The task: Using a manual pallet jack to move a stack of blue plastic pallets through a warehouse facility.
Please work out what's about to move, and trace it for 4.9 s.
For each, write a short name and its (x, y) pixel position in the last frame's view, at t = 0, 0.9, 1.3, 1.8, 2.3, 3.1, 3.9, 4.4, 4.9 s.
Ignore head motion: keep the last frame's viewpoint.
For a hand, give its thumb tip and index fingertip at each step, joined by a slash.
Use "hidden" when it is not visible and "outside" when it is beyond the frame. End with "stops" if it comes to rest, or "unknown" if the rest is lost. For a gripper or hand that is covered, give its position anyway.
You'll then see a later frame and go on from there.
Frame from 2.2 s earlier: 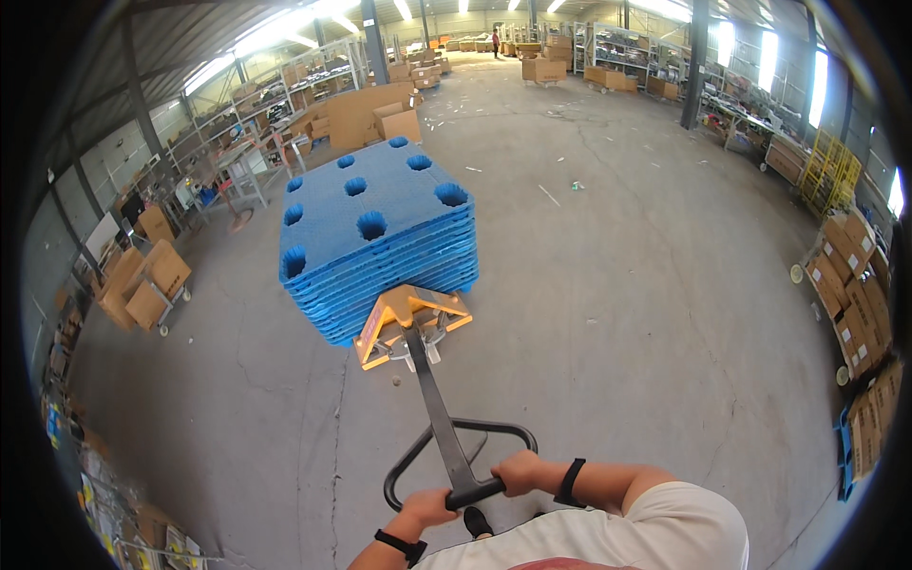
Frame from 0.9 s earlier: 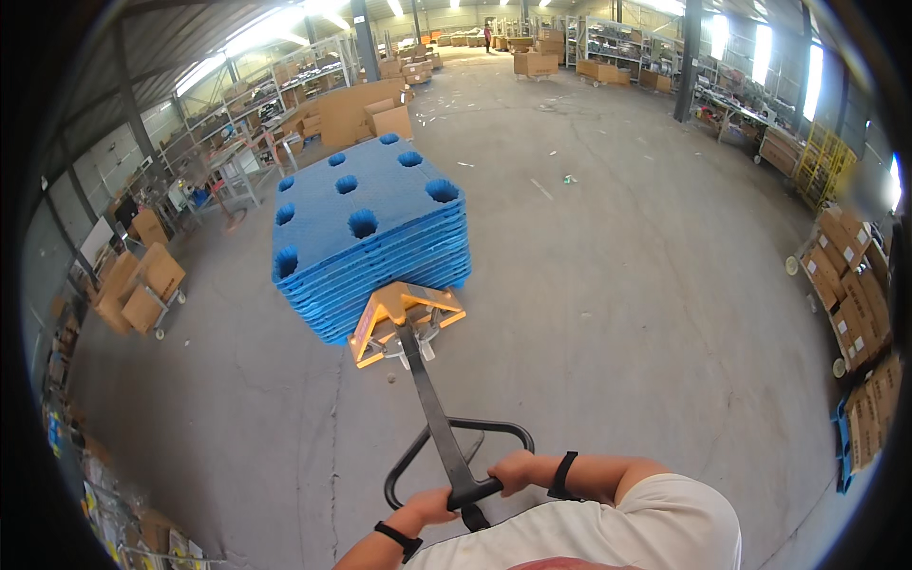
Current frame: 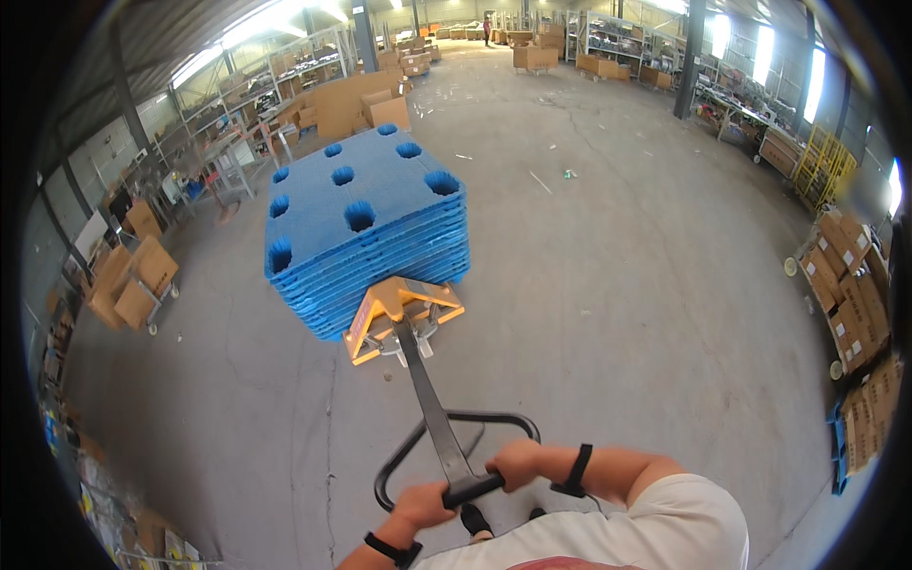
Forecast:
left hand: (460, 511)/(447, 498) (488, 532)/(471, 518) (468, 523)/(460, 507) (468, 520)/(460, 506) (481, 538)/(472, 526) (485, 532)/(474, 518) (474, 514)/(463, 500) (487, 532)/(479, 520) (467, 507)/(457, 498)
right hand: (512, 486)/(499, 477) (528, 510)/(517, 502) (523, 498)/(509, 488) (517, 497)/(508, 487) (526, 518)/(516, 509) (529, 510)/(519, 501) (518, 488)/(509, 480) (519, 508)/(515, 500) (516, 485)/(506, 479)

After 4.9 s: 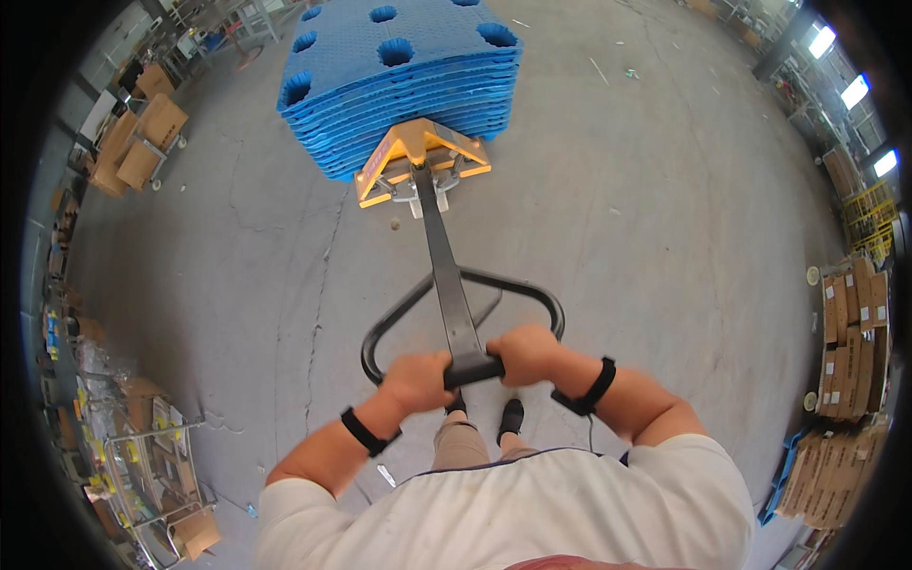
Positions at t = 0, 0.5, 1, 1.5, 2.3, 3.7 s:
left hand: (453, 386)/(444, 372) (456, 391)/(448, 375) (469, 414)/(463, 398) (457, 397)/(450, 384) (468, 407)/(458, 394) (471, 396)/(460, 382)
right hand: (513, 371)/(503, 361) (509, 376)/(499, 364) (509, 406)/(504, 396) (506, 390)/(500, 375) (509, 392)/(500, 382) (510, 383)/(502, 370)

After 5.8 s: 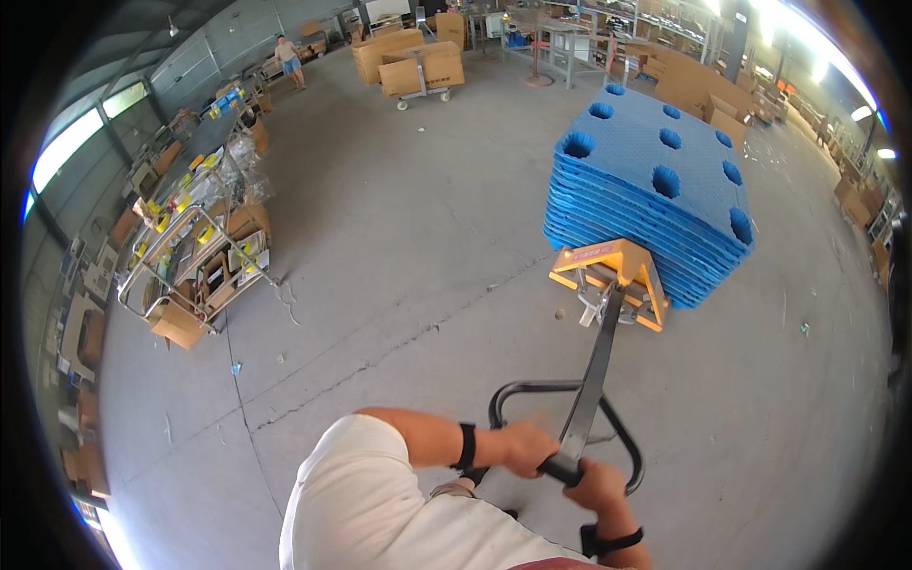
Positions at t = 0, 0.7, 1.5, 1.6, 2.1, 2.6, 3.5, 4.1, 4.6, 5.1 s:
orange manual pallet jack with black handle: (613, 288) (617, 287) (608, 281) (605, 280) (601, 281) (607, 292) (609, 256) (601, 296) (600, 294) (607, 291)
left hand: (541, 470)/(546, 454) (540, 473)/(550, 463) (529, 480)/(539, 472) (517, 488)/(527, 482) (556, 447)/(567, 437) (540, 469)/(550, 460) (551, 431)/(555, 417) (559, 452)/(569, 440) (524, 484)/(536, 473) (533, 484)/(541, 474)
right hand: (569, 488)/(581, 475) (571, 495)/(585, 483) (559, 501)/(574, 488) (544, 510)/(558, 496) (593, 470)/(606, 453) (567, 494)/(585, 476) (588, 443)/(599, 433) (600, 469)/(611, 458) (553, 500)/(568, 485) (563, 502)/(575, 489)

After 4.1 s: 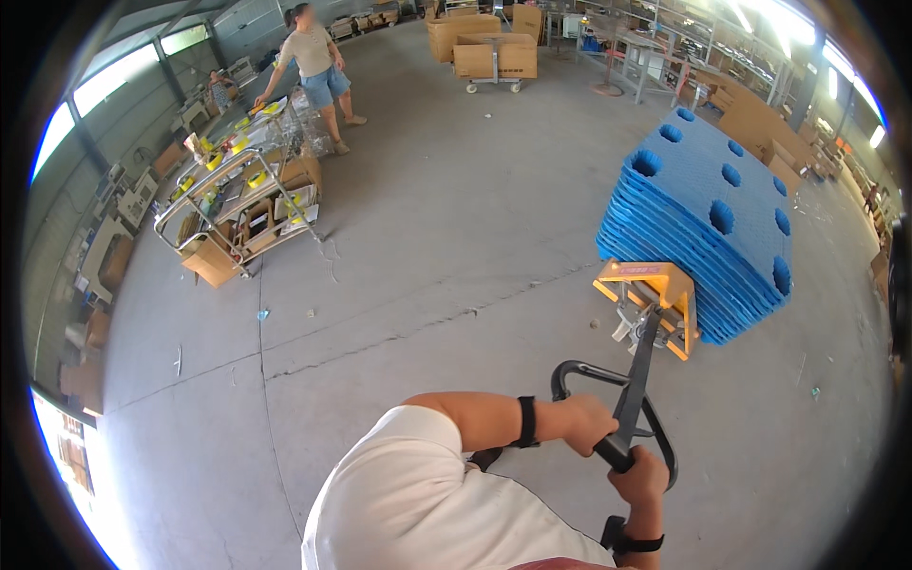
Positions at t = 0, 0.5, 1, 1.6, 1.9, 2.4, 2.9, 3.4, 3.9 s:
orange manual pallet jack with black handle: (650, 309) (645, 308) (652, 307) (649, 299) (655, 301) (691, 287) (701, 327) (693, 391) (611, 409)
left hand: (581, 447)/(592, 437) (536, 473)/(549, 465) (546, 474)/(555, 467) (586, 437)/(595, 428) (529, 469)/(538, 463) (578, 426)/(585, 411) (569, 432)/(575, 417) (617, 426)/(628, 406) (541, 447)/(559, 430)
right hand: (613, 471)/(625, 463) (558, 494)/(574, 483) (567, 497)/(581, 488) (614, 464)/(626, 458) (550, 487)/(558, 482) (606, 445)/(613, 437) (598, 490)/(624, 471) outside outside

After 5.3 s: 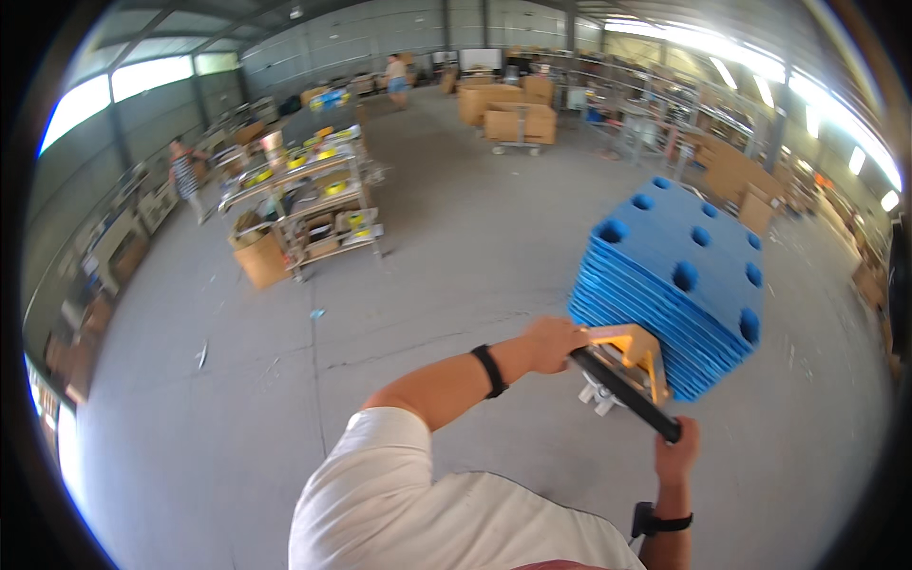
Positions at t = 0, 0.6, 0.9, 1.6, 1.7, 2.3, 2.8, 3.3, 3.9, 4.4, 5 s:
orange manual pallet jack with black handle: (621, 368) (565, 448) (585, 490) outside outside outside (700, 475) (629, 357) (534, 228) (489, 170) (494, 136)
stack of blue plastic pallets: (673, 284) (631, 336) (660, 375) (697, 504) (695, 515) (708, 468) (741, 372) (676, 290) (601, 208) (558, 166) (540, 130)
left hand: (575, 369)/(585, 351) (611, 338)/(615, 318) (641, 351)/(644, 331) (660, 533)/(663, 533) (650, 550)/(655, 548) outside (659, 493)/(686, 468) (571, 352)/(577, 305) (453, 199)/(454, 172) (436, 134)/(438, 122) (492, 116)/(493, 109)
right hand: (662, 433)/(674, 418) (728, 401)/(744, 384) (753, 385)/(766, 366) (769, 518)/(787, 509) (764, 527)/(784, 516) (781, 436)/(797, 422) (724, 346)/(740, 342) (654, 255)/(670, 254) (556, 179)/(565, 173) (514, 142)/(518, 133) (515, 133)/(521, 123)

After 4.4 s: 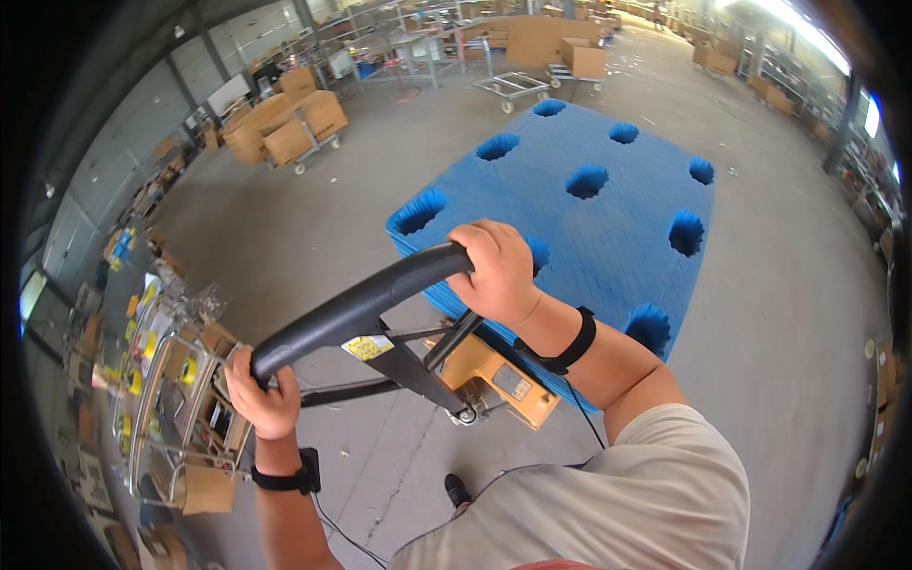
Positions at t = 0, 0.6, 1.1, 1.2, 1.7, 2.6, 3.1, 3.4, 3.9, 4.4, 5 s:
orange manual pallet jack with black handle: (473, 385) (349, 232) (422, 136) (421, 129) (462, 107) (619, 83) (642, 72) (661, 70) (667, 62) (666, 51) (668, 39)
stack of blue plastic pallets: (566, 239) (403, 151) (475, 76) (473, 74) (496, 63) (626, 52) (644, 45) (662, 47) (668, 44) (666, 36) (668, 28)
left hand: (268, 360)/(247, 343) (307, 184)/(300, 172) (406, 94)/(400, 88) (420, 86)/(414, 80) (498, 68)/(492, 57) (616, 57)/(615, 47) (639, 55)/(640, 44) (646, 50)/(646, 42) (651, 40)/(651, 33) (657, 33)/(656, 28) (659, 27)/(659, 22)
right hand: (453, 257)/(457, 235) (389, 201)/(390, 174) (455, 123)/(458, 99) (456, 119)/(459, 97) (525, 102)/(527, 85) (690, 85)/(692, 76) (709, 81)/(711, 76) (705, 73)/(707, 68) (699, 57)/(701, 54) (697, 48)/(698, 45) (692, 38)/(692, 35)

